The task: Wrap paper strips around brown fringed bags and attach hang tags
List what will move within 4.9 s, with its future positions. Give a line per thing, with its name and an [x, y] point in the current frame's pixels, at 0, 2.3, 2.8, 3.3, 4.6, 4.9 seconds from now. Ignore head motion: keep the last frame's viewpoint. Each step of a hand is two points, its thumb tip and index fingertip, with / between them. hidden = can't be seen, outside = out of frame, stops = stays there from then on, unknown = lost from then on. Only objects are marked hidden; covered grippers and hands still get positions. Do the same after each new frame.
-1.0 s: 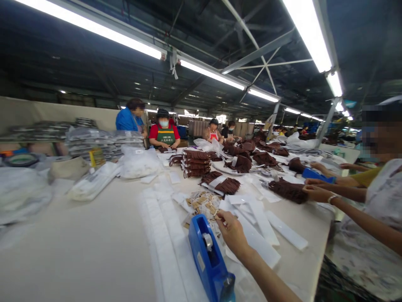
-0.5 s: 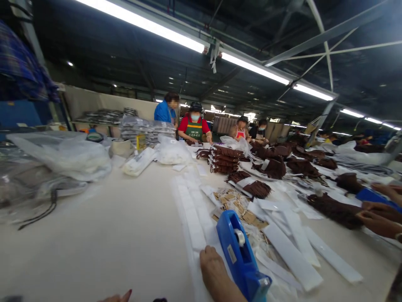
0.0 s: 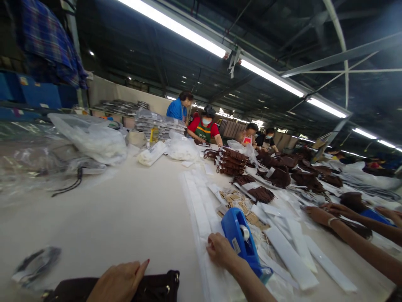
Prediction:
brown fringed bag: [129, 290] outside outside [109, 300] [121, 267] [114, 285]
white paper strip: [200, 216] [128, 249] [126, 268] [130, 256] [138, 226] [139, 223]
left hand: [133, 275]/[145, 268] [136, 234]/[129, 248] [137, 233]/[128, 244] [136, 233]/[132, 246] [138, 234]/[140, 244] [137, 233]/[136, 240]
right hand: [212, 247]/[209, 244] outside/[165, 277] unknown

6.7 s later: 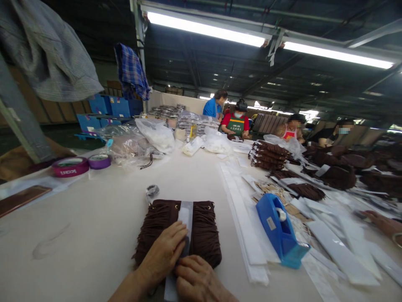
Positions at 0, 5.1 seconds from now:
left hand: [180, 242]/[189, 232] [166, 270]/[190, 253]
right hand: [178, 285]/[177, 289] outside

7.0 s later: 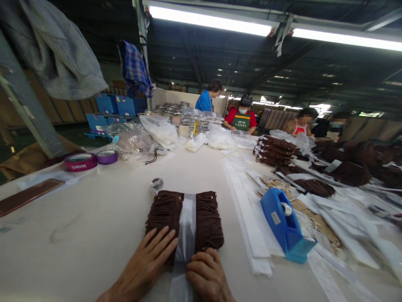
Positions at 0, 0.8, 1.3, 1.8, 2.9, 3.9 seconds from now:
left hand: [165, 254]/[179, 243] [161, 256]/[164, 234] [140, 244]/[154, 234] [128, 247]/[139, 241] [144, 229]/[146, 218] [185, 259]/[190, 254]
right hand: [192, 277]/[186, 274] [195, 276]/[187, 274] [195, 277]/[185, 275] [196, 276]/[185, 275] [195, 277]/[186, 274] outside

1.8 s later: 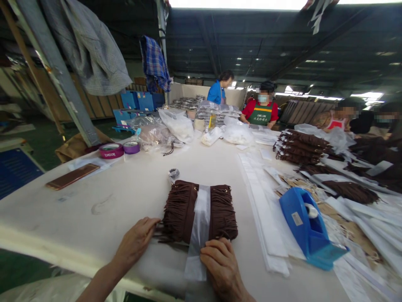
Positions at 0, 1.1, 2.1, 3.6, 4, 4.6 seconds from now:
white paper strip: [200, 222] [200, 222] [203, 213] stops
left hand: [150, 227]/[159, 223] [164, 213]/[165, 204] [200, 245]/[204, 241] [200, 243]/[205, 239] [199, 246]/[206, 240] [194, 237]/[191, 215]
right hand: [211, 261]/[200, 258] [209, 261]/[201, 258] [213, 293]/[206, 288] outside [197, 290]/[193, 293] [207, 215]/[206, 221]

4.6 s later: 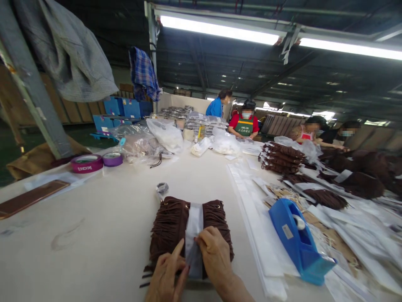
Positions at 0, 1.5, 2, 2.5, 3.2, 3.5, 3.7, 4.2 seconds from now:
white paper strip: [195, 235] hidden hidden hidden [191, 221] [190, 226] [191, 231] [192, 233]
piece of clear tape: hidden hidden [333, 271] [292, 276] [194, 237] [194, 241] [195, 240] [195, 232]
right hand: [199, 237]/[198, 245] [318, 240]/[316, 249] [339, 278]/[332, 282] [297, 285]/[299, 299] [195, 235]/[198, 237] [194, 235]/[196, 234] [194, 238]/[197, 232] [197, 222]/[197, 214]

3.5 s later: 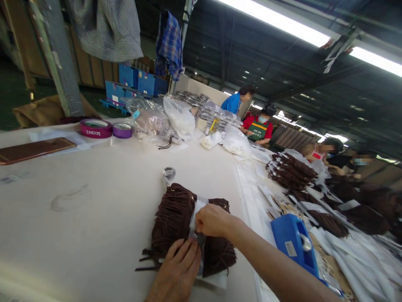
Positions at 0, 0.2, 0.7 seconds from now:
piece of clear tape: [197, 235] [197, 234] [198, 226]
right hand: [198, 229]/[199, 228] [197, 232]/[200, 227] [202, 216]/[203, 208]

